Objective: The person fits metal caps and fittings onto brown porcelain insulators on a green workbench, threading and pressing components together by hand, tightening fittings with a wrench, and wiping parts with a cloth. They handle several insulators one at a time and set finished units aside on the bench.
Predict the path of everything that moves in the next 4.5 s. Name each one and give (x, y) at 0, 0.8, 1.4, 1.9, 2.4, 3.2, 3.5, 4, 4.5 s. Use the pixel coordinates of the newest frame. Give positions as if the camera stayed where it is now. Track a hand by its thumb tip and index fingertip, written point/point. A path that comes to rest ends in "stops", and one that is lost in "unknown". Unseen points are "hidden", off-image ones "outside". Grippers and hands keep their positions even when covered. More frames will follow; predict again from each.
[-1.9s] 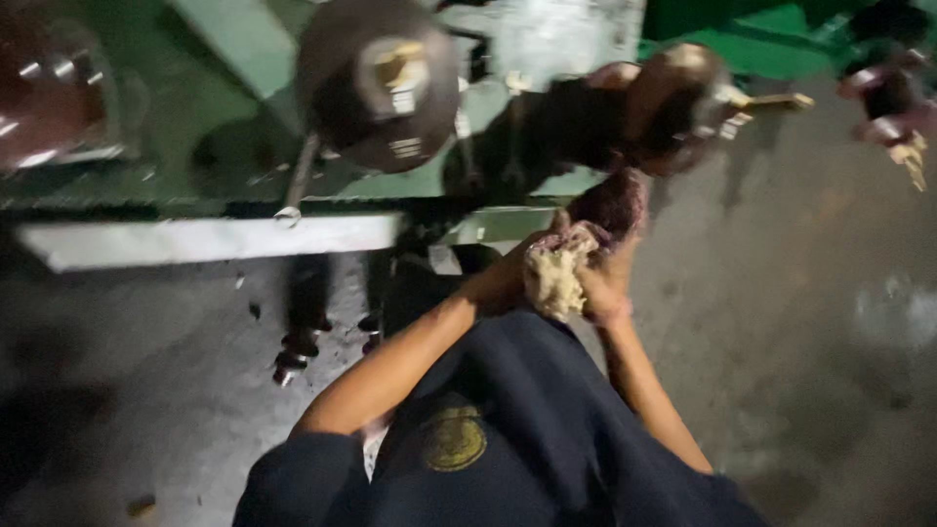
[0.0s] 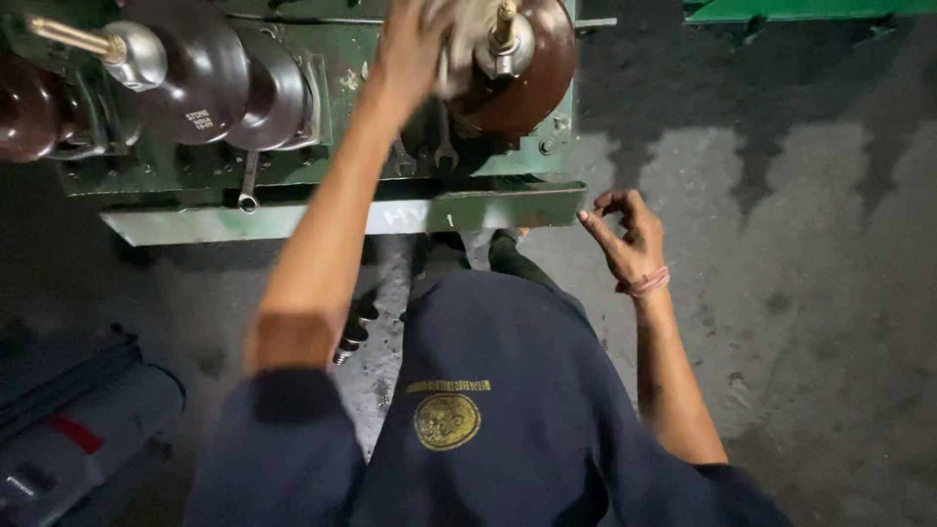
cream and purple wiping cloth: hidden (500, 228) (430, 250) (316, 278) (281, 219) (254, 196) (289, 254) (333, 291) (386, 253)
long steel ring wrench: (250, 176) (250, 176) (250, 176) (250, 176) (244, 129) (261, 92) (262, 151) (373, 208) (369, 51)
steel open-ended wrench: (400, 149) (400, 149) (400, 149) (400, 149) hidden hidden (402, 177) (381, 201) (346, 55)
steel open-ended wrench: (444, 135) (444, 135) (444, 135) (461, 86) hidden hidden (437, 185) (401, 210) (370, 61)
right hand: (581, 209)/(599, 197) (503, 208)/(517, 180) (403, 237)/(410, 190) (438, 121)/(449, 80) (483, 136)/(506, 112) (408, 146)/(426, 117) (409, 184)/(432, 207) (370, 213)/(391, 211) (388, 95)/(396, 61)

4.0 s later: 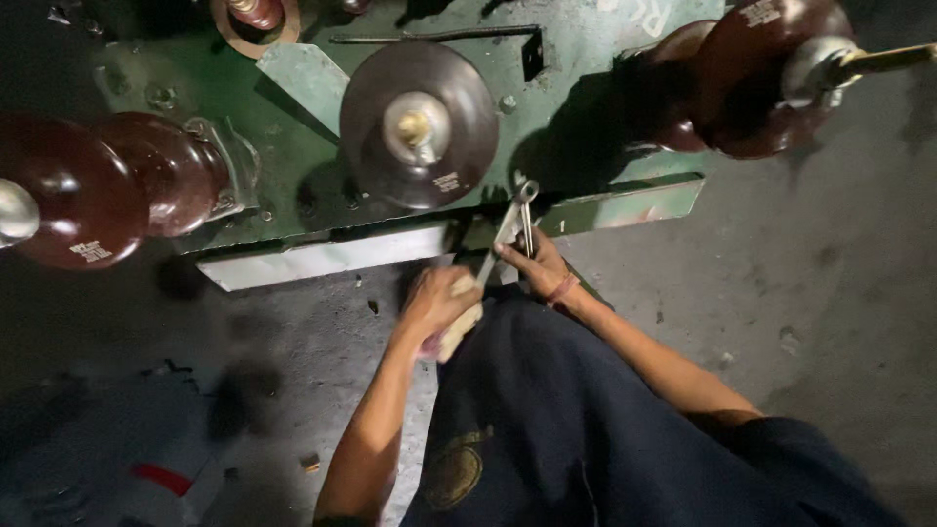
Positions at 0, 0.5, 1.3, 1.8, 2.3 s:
cream and purple wiping cloth: (455, 322) (522, 280) (582, 211) (558, 91) (515, 110)
long steel ring wrench: (505, 234) (504, 67) hidden hidden hidden
steel open-ended wrench: (523, 228) (493, 76) hidden hidden hidden
steel open-ended wrench: (530, 231) (499, 76) hidden hidden hidden
left hand: (483, 288)/(475, 279) (543, 232)/(533, 227) (577, 170)/(581, 158) (584, 233)/(579, 200) (532, 387)/(536, 391)
right hand: (489, 237)/(500, 229) (503, 107)/(517, 71) (546, 261)/(534, 197) (585, 16)/outside (496, 82)/(494, 85)

